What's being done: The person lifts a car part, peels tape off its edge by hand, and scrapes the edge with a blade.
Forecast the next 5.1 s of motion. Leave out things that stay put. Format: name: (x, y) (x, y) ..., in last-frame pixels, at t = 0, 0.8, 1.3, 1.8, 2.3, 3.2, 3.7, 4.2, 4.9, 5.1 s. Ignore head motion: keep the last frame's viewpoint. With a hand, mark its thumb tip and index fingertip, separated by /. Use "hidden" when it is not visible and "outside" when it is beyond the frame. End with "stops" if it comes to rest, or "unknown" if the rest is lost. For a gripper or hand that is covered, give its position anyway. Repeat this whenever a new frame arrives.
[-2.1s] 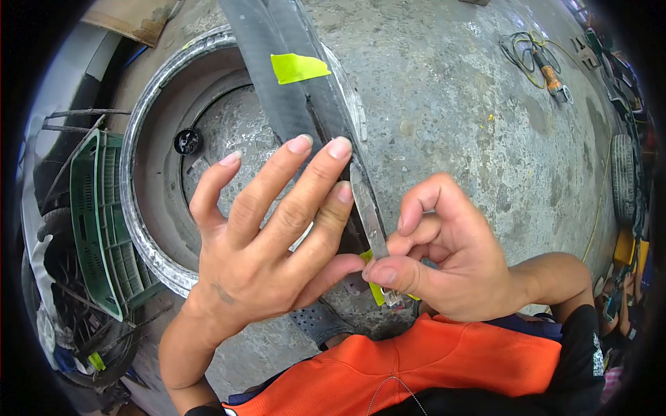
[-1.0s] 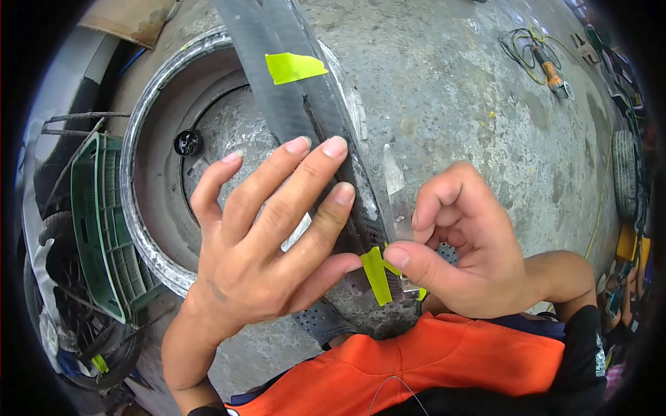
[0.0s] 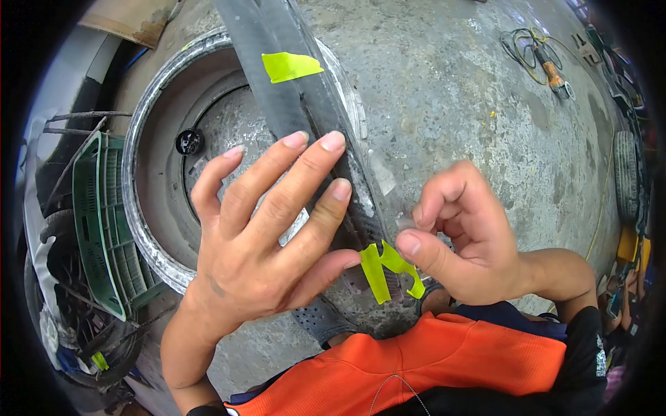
thin metal scraper blade: (396, 210) (384, 210) (393, 215) (391, 206) (391, 206) (383, 209) (392, 208) (406, 184) (411, 188) (396, 209)
right hand: (406, 246)/(425, 212) (395, 237)/(401, 207) (403, 253)/(422, 219) (402, 243)/(421, 209) (405, 233)/(419, 196) (391, 250)/(406, 213) (408, 241)/(419, 214) (413, 220)/(432, 202) (415, 231)/(438, 202) (410, 243)/(429, 216)

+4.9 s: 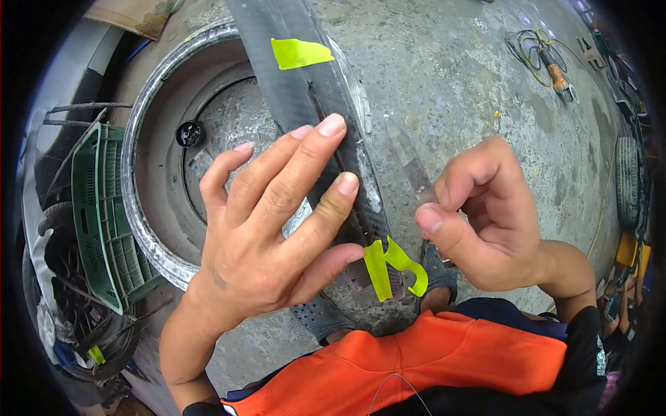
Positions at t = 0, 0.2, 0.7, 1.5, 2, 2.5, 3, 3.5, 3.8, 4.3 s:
thin metal scraper blade: (419, 183) (404, 205) (407, 193) (394, 205) (391, 181) (400, 198) (395, 201) (394, 199) (409, 189) (398, 201)
right hand: (422, 228)/(447, 199) (416, 240)/(437, 213) (418, 230)/(437, 195) (406, 245)/(425, 210) (390, 230)/(417, 205) (412, 243)/(434, 217) (405, 242)/(429, 219) (401, 238)/(429, 209) (415, 227)/(440, 207) (409, 236)/(426, 210)

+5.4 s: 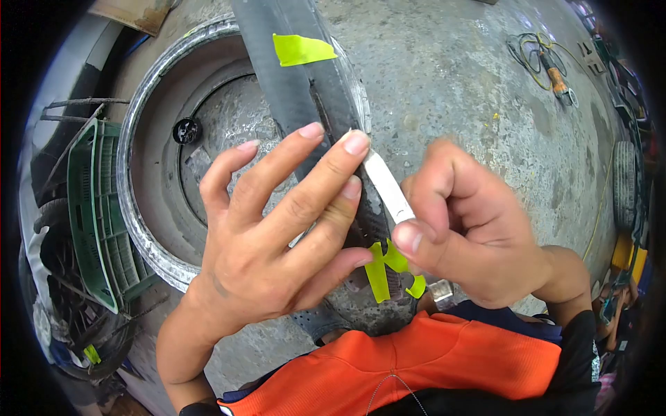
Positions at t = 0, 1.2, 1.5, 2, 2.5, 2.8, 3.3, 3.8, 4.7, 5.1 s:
thin metal scraper blade: (399, 208) (439, 167) (431, 150) (413, 141) (405, 140) (406, 140) (406, 136) (417, 146) (420, 130) (414, 122)
left hand: (354, 257)/(340, 189) (345, 250)/(343, 190) (341, 254)/(342, 192) (344, 258)/(344, 192) (348, 257)/(345, 191) (356, 255)/(346, 191) (358, 254)/(347, 192) (340, 251)/(349, 189) (350, 252)/(347, 185) (348, 251)/(341, 193)
right hand: (398, 247)/(431, 225) (457, 181)/(434, 147) (447, 160)/(445, 138) (441, 154)/(428, 129) (448, 155)/(430, 136) (448, 147)/(434, 129) (426, 152)/(430, 131) (438, 162)/(434, 130) (437, 143)/(433, 115) (434, 132)/(428, 103)

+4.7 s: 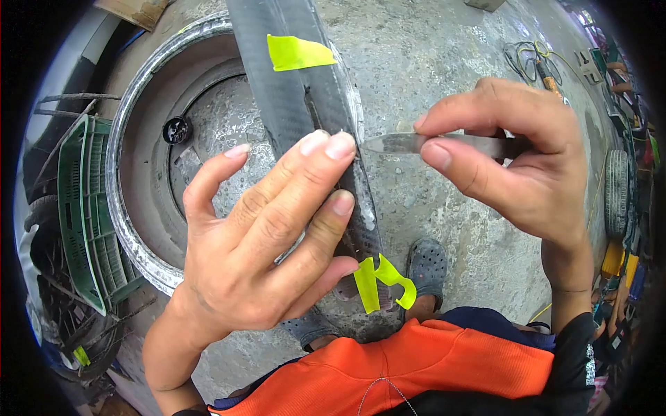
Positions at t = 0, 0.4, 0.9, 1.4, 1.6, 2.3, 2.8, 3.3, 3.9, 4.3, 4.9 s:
thin metal scraper blade: (418, 144) (414, 137) (384, 115) (375, 119) (369, 115) (363, 120) (432, 142) (414, 159) (398, 170) stops
left hand: (341, 267)/(340, 199) (339, 266)/(333, 207) (340, 265)/(328, 209) (338, 265)/(330, 209) (338, 265)/(329, 211) (331, 261)/(323, 215) (345, 282)/(339, 206) (352, 290)/(348, 205) (356, 291)/(346, 203) (356, 290)/(347, 199) (352, 287)/(339, 210)
right hand: (436, 157)/(432, 128) (434, 148)/(430, 118) (427, 130)/(415, 109) (423, 115)/(405, 90) (419, 106)/(401, 80) (392, 90)/(372, 63) (440, 149)/(426, 110) (432, 181)/(443, 174) (417, 183)/(430, 186) (411, 172)/(416, 182) (423, 183)/(433, 182)

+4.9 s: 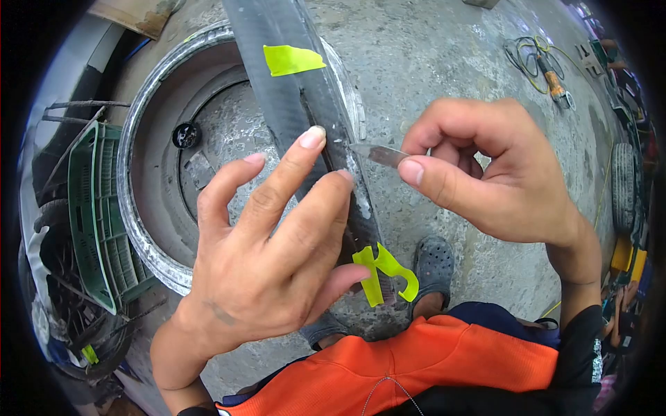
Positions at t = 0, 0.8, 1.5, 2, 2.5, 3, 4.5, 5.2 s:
thin metal scraper blade: (392, 157) (387, 152) (397, 150) (394, 182) (388, 172) (388, 163) (389, 169) (386, 170)
left hand: (351, 274)/(336, 199) (362, 280)/(339, 189) (355, 267)/(339, 186) (350, 263)/(337, 194) (349, 262)/(337, 191) (350, 263)/(334, 193) (345, 265)/(339, 190) (349, 264)/(336, 197)
right hand: (411, 170)/(422, 169) (397, 167)/(419, 171) (410, 169)/(411, 165) (414, 196)/(421, 195) (402, 188)/(415, 190) (406, 175)/(428, 177) (406, 184)/(422, 184) (392, 177)/(400, 179)

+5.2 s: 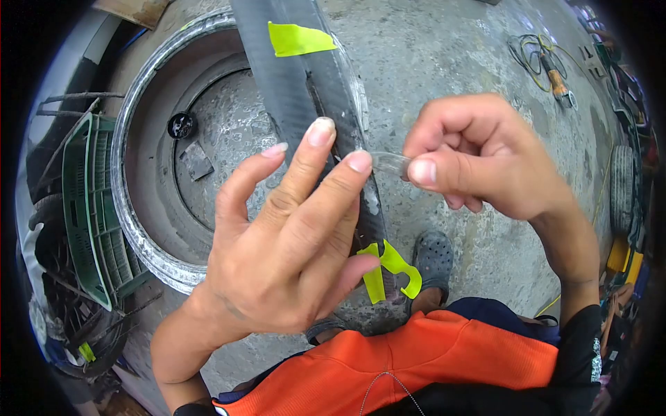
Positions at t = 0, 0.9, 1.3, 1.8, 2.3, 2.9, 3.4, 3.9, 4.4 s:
right hand: (405, 172)/(412, 174) (420, 181)/(432, 182) (417, 184)/(430, 185) (412, 178)/(423, 179) (423, 184)/(425, 177) (417, 186)/(429, 184) (412, 190)/(412, 190) (417, 190)/(427, 190) (406, 180)/(405, 186)

